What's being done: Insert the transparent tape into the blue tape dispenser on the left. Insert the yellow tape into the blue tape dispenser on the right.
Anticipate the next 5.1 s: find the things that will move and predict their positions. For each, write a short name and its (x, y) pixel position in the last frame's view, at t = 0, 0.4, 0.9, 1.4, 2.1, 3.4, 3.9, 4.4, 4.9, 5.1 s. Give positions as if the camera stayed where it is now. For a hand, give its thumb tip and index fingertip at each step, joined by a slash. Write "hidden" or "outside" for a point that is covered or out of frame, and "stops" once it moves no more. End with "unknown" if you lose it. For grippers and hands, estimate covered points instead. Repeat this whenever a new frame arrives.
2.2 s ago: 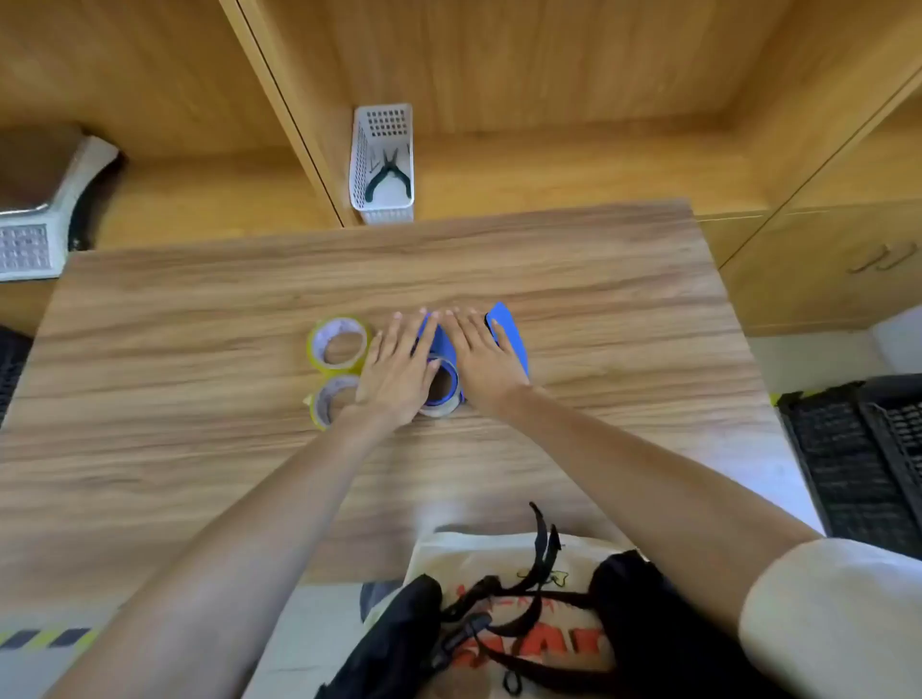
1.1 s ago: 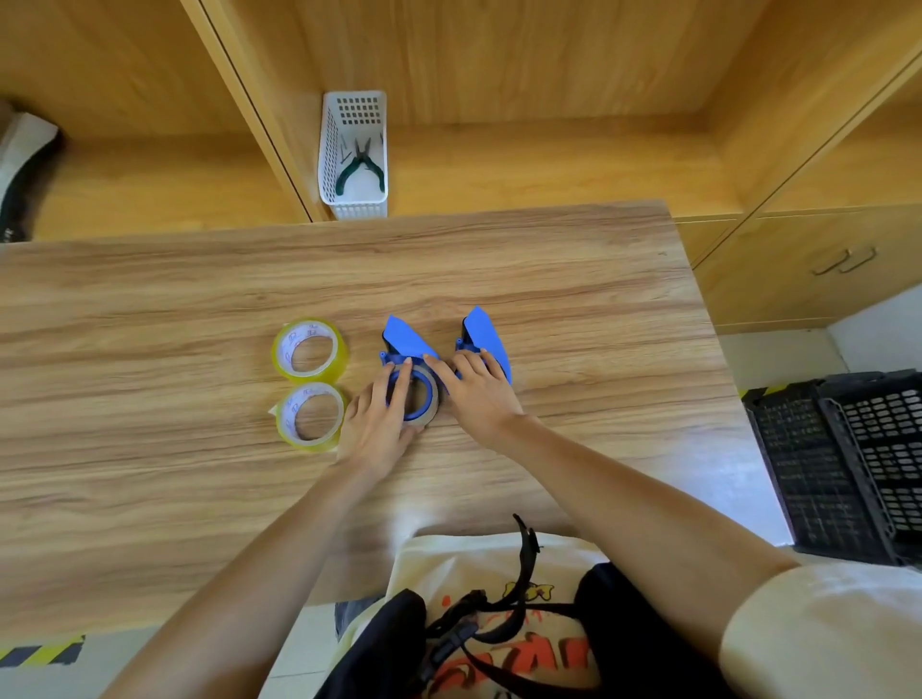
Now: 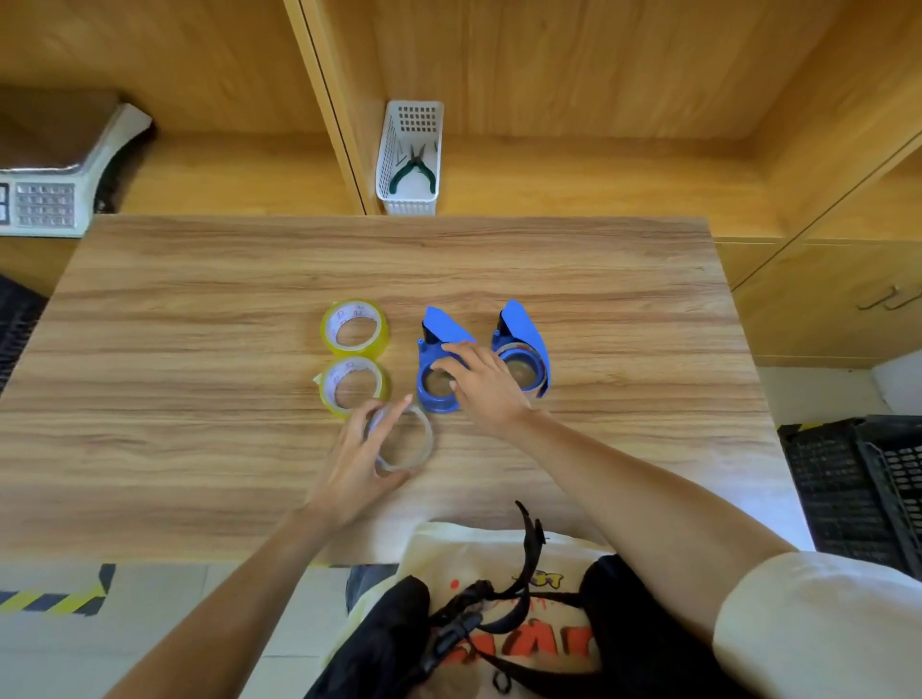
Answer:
blue tape dispenser: (521, 349) (521, 349) (514, 344) (519, 343) (535, 341) stops
thin transparent tape roll: (399, 437) (385, 453) stops
thin transparent tape roll: (520, 370) (520, 370) (520, 370) (526, 369) (534, 364) (385, 450) stops
left hand: (413, 473)/(406, 395) (405, 490)/(387, 404) (494, 406)/(487, 342) (540, 397)/(534, 328) (542, 396)/(552, 325) (410, 476)/(394, 408) (413, 424)/(405, 364) (414, 383)/(411, 348) (373, 358)/(384, 357) (382, 349)/(392, 342)
right hand: (460, 382)/(441, 364) (466, 377)/(442, 370) (541, 354)/(527, 313) (549, 377)/(549, 335) (574, 364)/(566, 326) (481, 393)/(474, 395) (482, 375)/(465, 368) (494, 352)/(479, 340) (495, 354)/(473, 345) (488, 352)/(469, 342)

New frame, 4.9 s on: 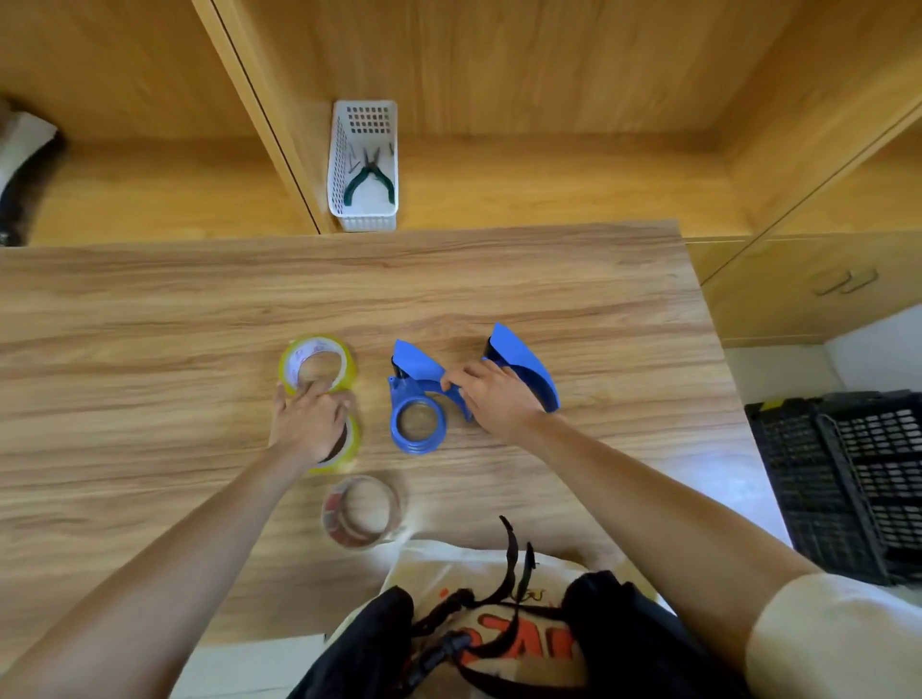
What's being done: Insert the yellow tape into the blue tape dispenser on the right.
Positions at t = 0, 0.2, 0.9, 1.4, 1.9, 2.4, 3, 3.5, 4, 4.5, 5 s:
blue tape dispenser: (422, 393) (421, 393) (422, 368) (422, 373) (420, 377) stops
yellow tape roll: (317, 366) (323, 359) (403, 405) (411, 407) stops
yellow tape roll: (331, 440) (331, 440) (331, 440) (331, 440) (331, 440) (331, 440) (323, 419) (497, 383) (517, 391) (508, 398) (502, 400)
left hand: (341, 403)/(353, 397) (350, 395)/(361, 382) (425, 457)/(432, 445) (404, 446)/(452, 406) (424, 446)/(420, 421) (406, 428)/(403, 412) (327, 442)/(331, 414) (488, 429)/(487, 410) (523, 439)/(521, 419) (512, 443)/(514, 411) (479, 429)/(503, 419)
right hand: (473, 391)/(448, 382) (466, 390)/(444, 379) (447, 401)/(452, 391) (457, 402)/(453, 392) (463, 414)/(441, 397) (461, 411)/(438, 389) (497, 398)/(477, 405) (562, 381)/(543, 363) (560, 374)/(553, 358) (548, 373)/(546, 361) (539, 389)/(543, 348)

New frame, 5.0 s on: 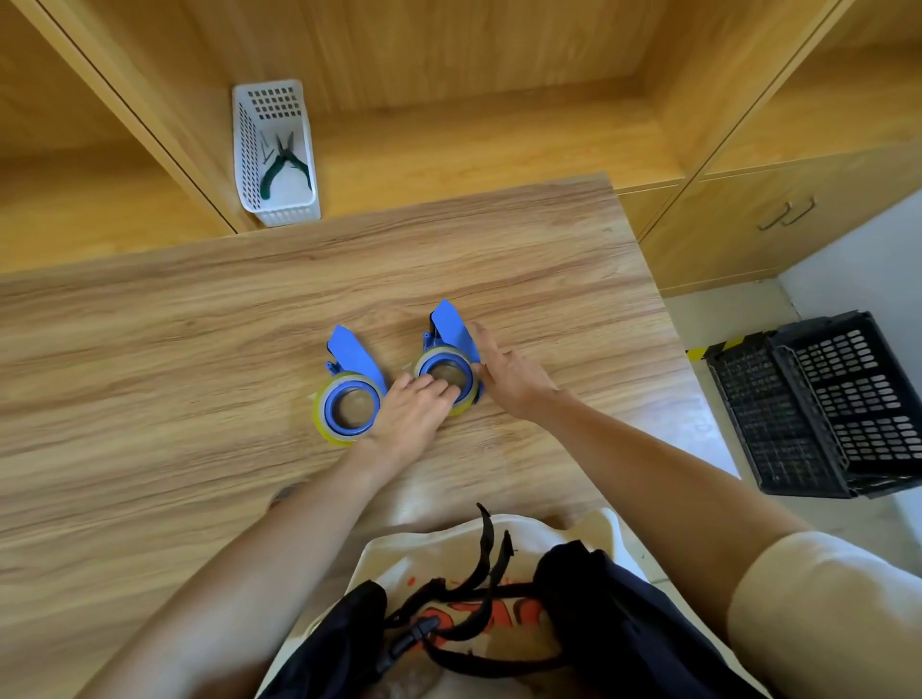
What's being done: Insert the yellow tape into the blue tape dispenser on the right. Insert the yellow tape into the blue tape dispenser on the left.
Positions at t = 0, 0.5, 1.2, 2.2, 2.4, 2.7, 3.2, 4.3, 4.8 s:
blue tape dispenser: (353, 376) (353, 376) (347, 376) (336, 345) (340, 354) (351, 354) (367, 350) (392, 370) (377, 370)
yellow tape roll: (350, 408) (351, 409) (351, 410) (330, 382) (339, 391) (358, 395) (373, 389) (381, 406) (358, 412)
left hand: (420, 413)/(445, 400) (392, 406)/(380, 355) (337, 417)/(318, 412) (341, 352)/(349, 351) (351, 353)/(358, 368) (365, 352)/(367, 380) (391, 382)/(386, 364) (388, 381)/(399, 380) (350, 379)/(373, 392)
right hand: (475, 365)/(476, 322) (437, 353)/(413, 312) (365, 393)/(377, 344) (344, 332)/(347, 328) (359, 332)/(363, 339) (373, 332)/(372, 339) (395, 322)/(386, 329) (430, 266)/(433, 265) (417, 288)/(422, 297)

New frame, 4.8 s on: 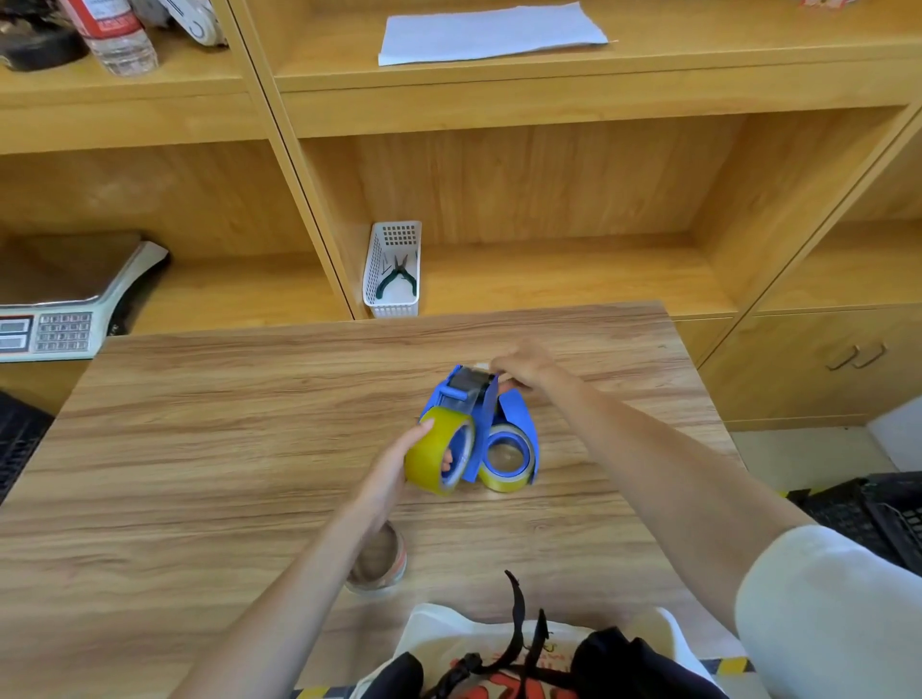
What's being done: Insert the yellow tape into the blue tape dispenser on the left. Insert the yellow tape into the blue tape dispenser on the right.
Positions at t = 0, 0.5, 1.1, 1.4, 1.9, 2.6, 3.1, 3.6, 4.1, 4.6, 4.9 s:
blue tape dispenser: (461, 414) (454, 411) (438, 408) (433, 419) (417, 429) (415, 434) (411, 424) stops
blue tape dispenser: (514, 434) (514, 434) (514, 434) (514, 434) (514, 434) (514, 434) (514, 434) (513, 433) (513, 427) (491, 400) (482, 415)
yellow tape roll: (439, 448) (434, 446) (423, 434) (415, 441) (403, 454) (404, 461) (399, 454) stops
yellow tape roll: (506, 460) (506, 460) (506, 460) (506, 460) (506, 460) (506, 460) (506, 460) (505, 459) (501, 452) (474, 418) (474, 446)
left hand: (435, 423)/(451, 439) (429, 413)/(435, 445) (400, 408)/(415, 414) (381, 420)/(389, 419) (385, 453)/(384, 440) (387, 453)/(380, 426) (439, 440)/(460, 421) (499, 460)/(471, 457) (485, 443)/(468, 447) (474, 412)/(476, 412) (488, 448)/(489, 435)
right hand: (494, 366)/(497, 373) (477, 394)/(470, 395) (458, 389)/(451, 388) (445, 405)/(441, 402) (429, 411)/(429, 407) (440, 408)/(429, 411) (501, 402)/(474, 407) (516, 430)/(524, 409) (520, 439)/(539, 437) (480, 418)/(479, 422) (481, 440)/(482, 438)

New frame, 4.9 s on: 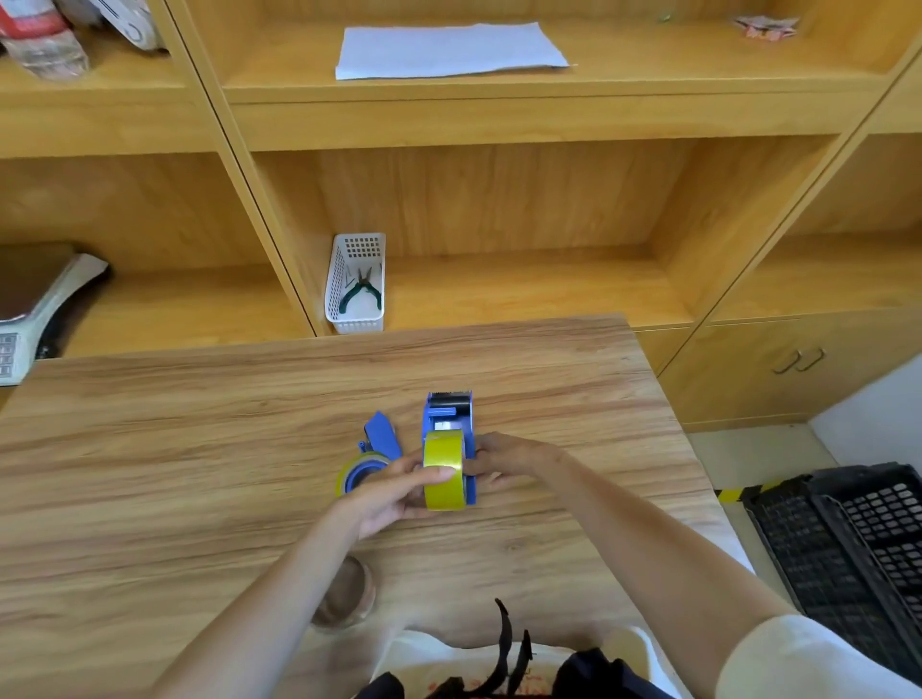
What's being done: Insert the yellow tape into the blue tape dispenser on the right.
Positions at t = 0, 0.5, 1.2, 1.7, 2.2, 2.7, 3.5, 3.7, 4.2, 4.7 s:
blue tape dispenser: (451, 437) (429, 447) (429, 442) (444, 440) (444, 451) (446, 459) (442, 467) (441, 464) (439, 453) (447, 456)
left hand: (458, 475)/(458, 458) (444, 461)/(445, 455) (453, 460)/(445, 448) (455, 458)/(454, 455) (454, 444)/(446, 450) (451, 429)/(442, 441) (455, 447)/(451, 463) (452, 442)/(445, 457) (451, 450)/(446, 460) (455, 477)/(455, 480)
right hand: (451, 464)/(451, 460) (445, 435)/(431, 421) (440, 427)/(444, 426) (441, 422)/(454, 424) (443, 431)/(455, 430) (449, 434)/(454, 432) (457, 444)/(461, 442) (454, 443)/(454, 440) (454, 425)/(459, 426) (461, 411)/(466, 415)

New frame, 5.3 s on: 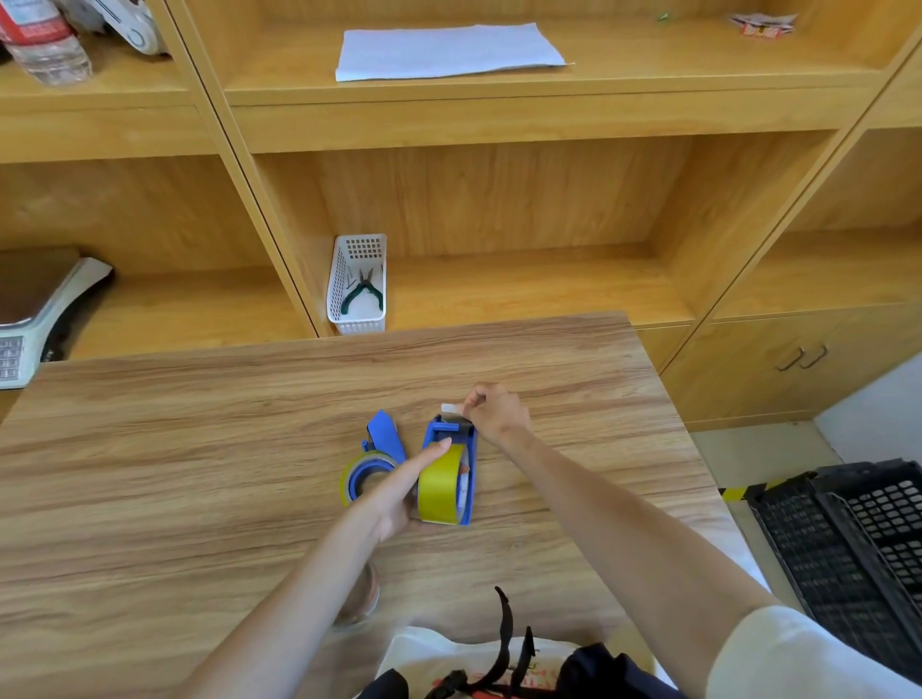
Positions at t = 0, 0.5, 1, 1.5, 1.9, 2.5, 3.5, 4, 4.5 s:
blue tape dispenser: (451, 458) (459, 451) (459, 450) (463, 454) (457, 441) (456, 430) (444, 417) (465, 426) (463, 445)
yellow tape roll: (442, 483) (451, 480) (447, 480) (449, 490) (442, 483) (442, 465) (438, 439) (459, 454) (459, 476)
left hand: (459, 444)/(466, 469) (459, 487)/(456, 471) (455, 436)/(464, 455) (453, 475)/(460, 467) (446, 477)/(450, 460) (439, 446)/(449, 441) (415, 411)/(447, 426) (427, 435)/(430, 430) (430, 498)/(434, 452)
right hand: (463, 405)/(465, 411) (486, 385)/(485, 391) (488, 378)/(487, 384) (492, 397)/(494, 396) (479, 412)/(478, 419) (476, 398)/(461, 403) (443, 423)/(445, 399) (463, 430)/(470, 400) (468, 446)/(475, 413)

